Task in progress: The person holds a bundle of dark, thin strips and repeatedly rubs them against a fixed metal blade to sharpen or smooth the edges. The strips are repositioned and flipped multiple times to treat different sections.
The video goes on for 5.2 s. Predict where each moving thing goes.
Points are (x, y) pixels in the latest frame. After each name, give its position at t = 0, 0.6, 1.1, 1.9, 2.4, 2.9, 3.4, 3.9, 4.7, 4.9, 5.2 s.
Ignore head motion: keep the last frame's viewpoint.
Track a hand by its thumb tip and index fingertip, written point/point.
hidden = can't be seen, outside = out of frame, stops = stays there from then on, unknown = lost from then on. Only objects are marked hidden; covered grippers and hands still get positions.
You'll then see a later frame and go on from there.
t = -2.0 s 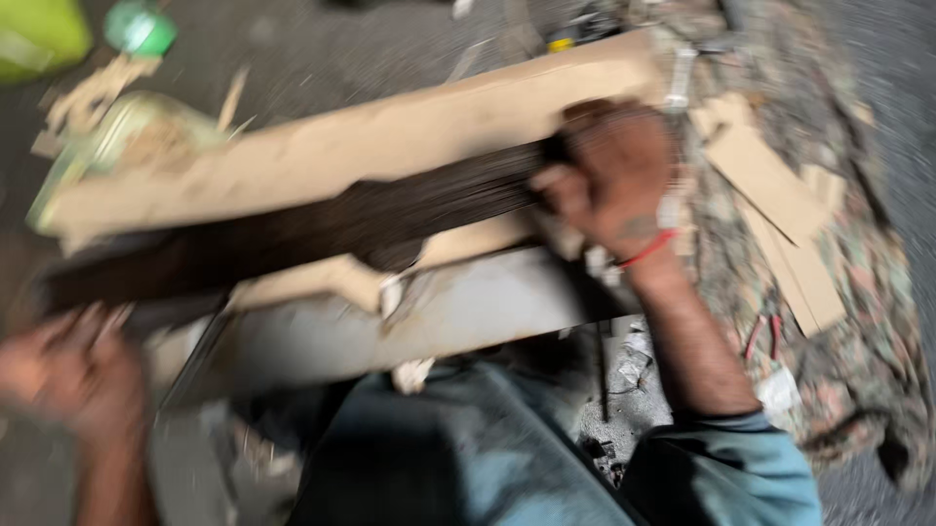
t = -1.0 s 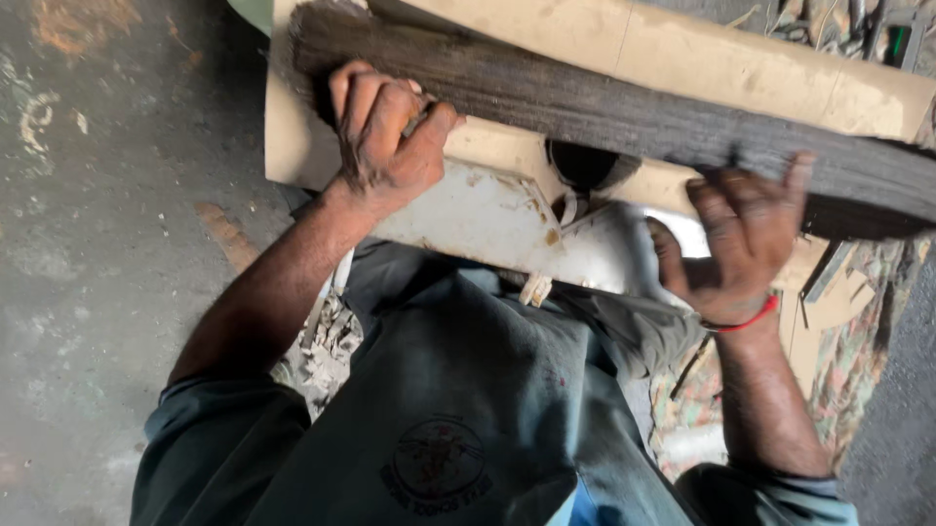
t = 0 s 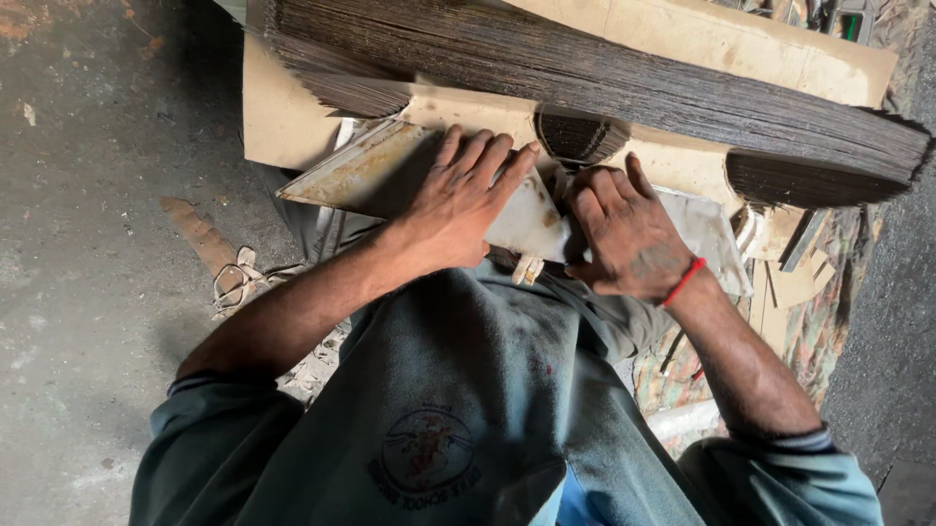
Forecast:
thin notched steel lamination sheet: (526, 231) (526, 213) (499, 157) (488, 103) (490, 117) (493, 119) (459, 129) (437, 118) (439, 114) (452, 108) (437, 98)
left hand: (476, 244)/(527, 144) (297, 159)/(300, 146) (327, 137)/(269, 95) (330, 103)/(272, 65) (328, 108)/(300, 116) (331, 109)/(295, 119) (301, 144)/(295, 130) (312, 107)/(297, 105) (323, 108)/(292, 90) (323, 103)/(283, 120) (329, 105)/(291, 123)
right hand: (583, 279)/(582, 198) (664, 239)/(640, 213) (524, 181)/(517, 145) (486, 105)/(492, 79) (496, 112)/(493, 81) (496, 115)/(498, 87) (483, 118)/(471, 103) (452, 98)/(440, 87) (455, 100)/(436, 83) (451, 105)/(454, 74) (448, 87)/(440, 61)

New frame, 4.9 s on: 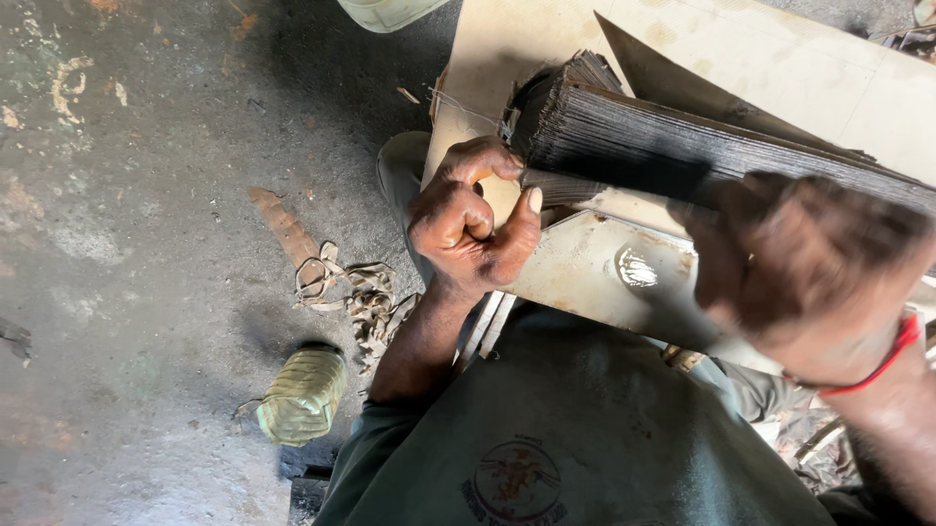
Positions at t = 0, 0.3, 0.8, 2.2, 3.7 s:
thin notched steel lamination sheet: (680, 213) (672, 206) (669, 192) (632, 235) (775, 245)
left hand: (532, 199)/(483, 214) (531, 195)/(486, 212) (529, 188)/(477, 218) (518, 235)/(488, 203) (354, 131)/(381, 137)
right hand: (702, 229)/(722, 201) (716, 219)/(718, 192) (699, 216)/(709, 176) (686, 250)/(659, 215) (923, 295)/outside

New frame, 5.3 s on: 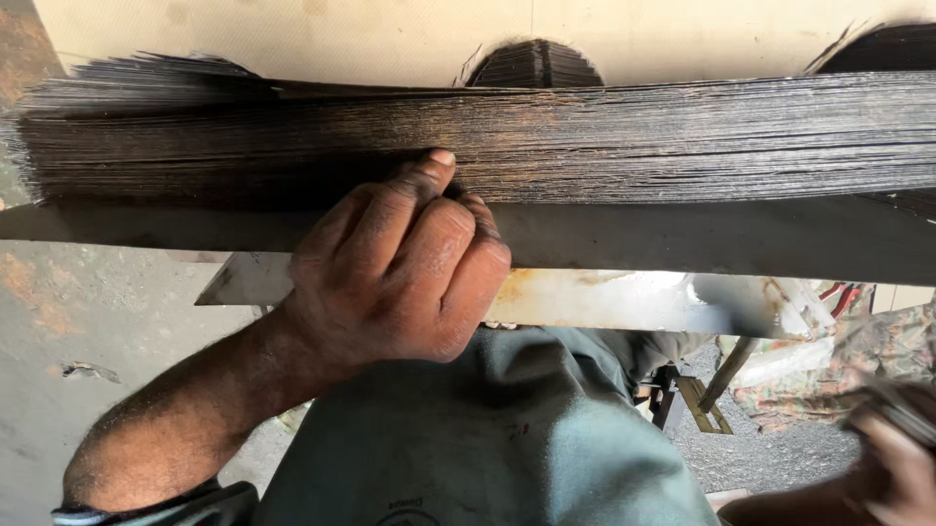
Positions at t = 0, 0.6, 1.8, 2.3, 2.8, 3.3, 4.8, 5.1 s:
thin notched steel lamination sheet: (541, 237) (542, 243) (545, 226) (517, 206) hidden hidden hidden hidden
thin notched steel lamination sheet: (556, 300) (556, 300) (556, 300) (556, 300) (556, 300) (556, 300) (556, 300) (493, 245)
small steel knife: (899, 409) hidden (800, 298) hidden hidden hidden hidden hidden
left hand: (454, 184)/(446, 243) (460, 195)/(439, 257) (477, 194)/(479, 213) (339, 185)/(320, 98) (332, 203)/(265, 78) (376, 200)/(347, 73) (427, 162)/(349, 29) (392, 168)/(420, 162)
right hand: (802, 386)/(843, 374) (735, 288)/(749, 242) (845, 345)/(868, 323) (908, 230)/outside (666, 196)/(676, 84) (693, 171)/(724, 65) (633, 166)/outside (557, 325)/(558, 278)

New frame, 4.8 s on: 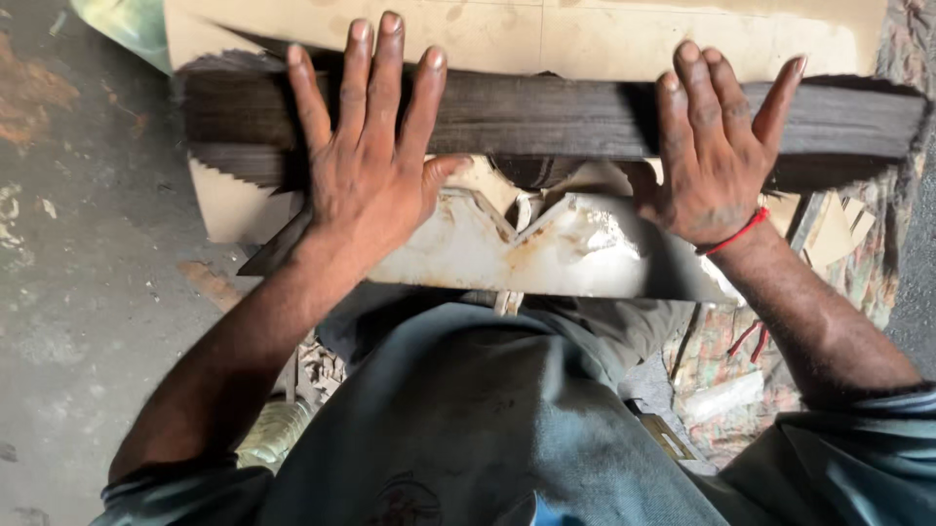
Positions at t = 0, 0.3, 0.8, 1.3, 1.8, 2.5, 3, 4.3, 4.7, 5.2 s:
thin notched steel lamination sheet: (509, 267) (498, 273) (503, 256) (501, 258) (491, 272) (604, 233) (613, 254) (574, 236) (575, 221) (659, 174)
left hand: (461, 159)/(434, 54) (439, 159)/(466, 150) (489, 225)/(496, 191) (452, 290)/(487, 219) (404, 301)/(457, 254) (627, 225)/(619, 217) (609, 242)/(595, 242) (511, 257)/(508, 236) (514, 226)/(521, 209) (665, 154)/(678, 144)
right hand: (611, 159)/(674, 53) (559, 287)/(563, 240) (537, 305)/(521, 215) (532, 298)/(520, 217) (695, 324)/(682, 280) (785, 190)/(823, 191) (793, 209)/(811, 218) (782, 204)/(801, 215) (776, 194)/(796, 205) (784, 183)/(807, 181)

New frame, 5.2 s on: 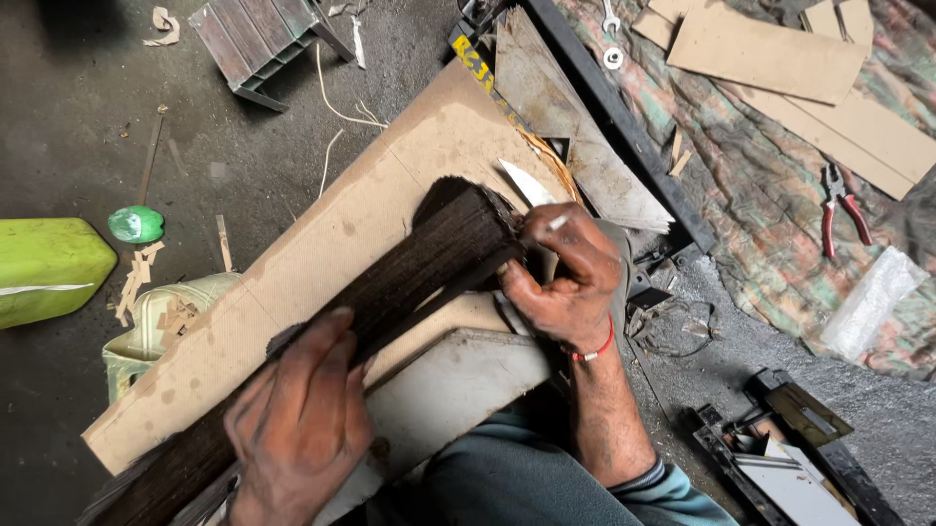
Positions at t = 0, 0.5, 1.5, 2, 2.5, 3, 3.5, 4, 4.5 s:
thin notched steel lamination sheet: (388, 351) (408, 330) (429, 295) (340, 333) (315, 366) (335, 359) (343, 391) (269, 444) (287, 439)
small steel knife: (532, 190) (532, 190) (532, 190) (532, 190) hidden hidden hidden hidden (486, 356)
left hand: (347, 364)/(348, 350) (368, 344)/(382, 337) (389, 330)/(400, 319) (347, 351)/(310, 313) (282, 425)/(258, 450) (248, 450)/(256, 453) (227, 460)/(233, 460) (233, 444)/(239, 451) (238, 448)/(243, 455)
right hand: (508, 258)/(528, 236) (502, 271)/(524, 248) (527, 203)/(540, 207) (555, 170)/(574, 174) (594, 162)/(605, 135) (604, 171)/(613, 159) (634, 189)/(637, 183) (622, 207)/(623, 195) (557, 349)/(537, 338)

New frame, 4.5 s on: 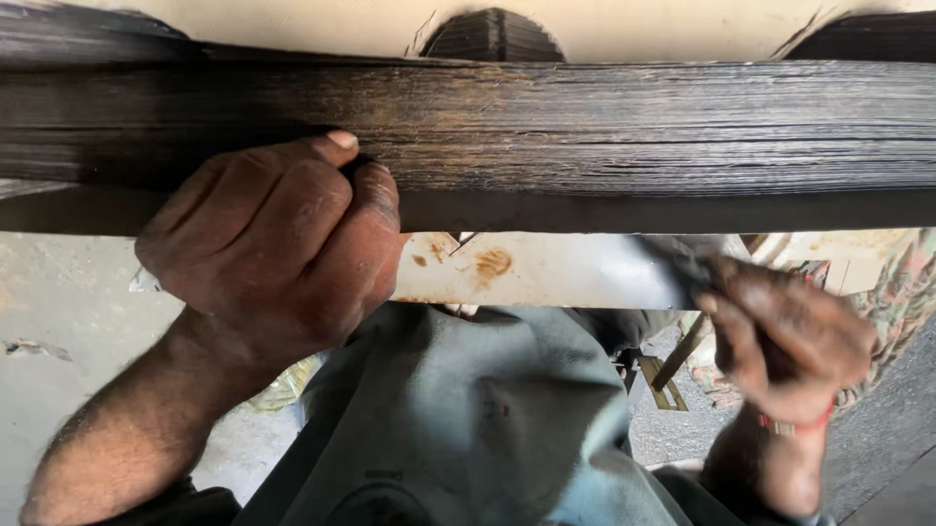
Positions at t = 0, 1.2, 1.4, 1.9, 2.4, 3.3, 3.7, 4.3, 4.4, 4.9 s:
thin notched steel lamination sheet: (468, 213) (471, 223) (465, 220) (461, 196) hidden hidden hidden hidden hidden hidden
small steel knife: (680, 263) (581, 268) (586, 260) (663, 247) (578, 237) stops
left hand: (364, 166)/(377, 186) (375, 177)/(375, 184) (370, 174)/(370, 194) (351, 159)/(373, 167) (397, 172)/(408, 164) (377, 172)/(379, 188) (380, 155)/(377, 173) (365, 178)/(348, 170) (362, 182)/(349, 173) (346, 163)/(352, 158)
right hand: (729, 301)/(744, 285) (614, 298)/(589, 268) (622, 303)/(596, 270) (694, 305)/(695, 278) (766, 229)/(811, 194) (770, 145)/(838, 33) (746, 158)/(784, 46) (700, 160)/(718, 70) (709, 157)/(730, 68) (702, 139)/(732, 14)

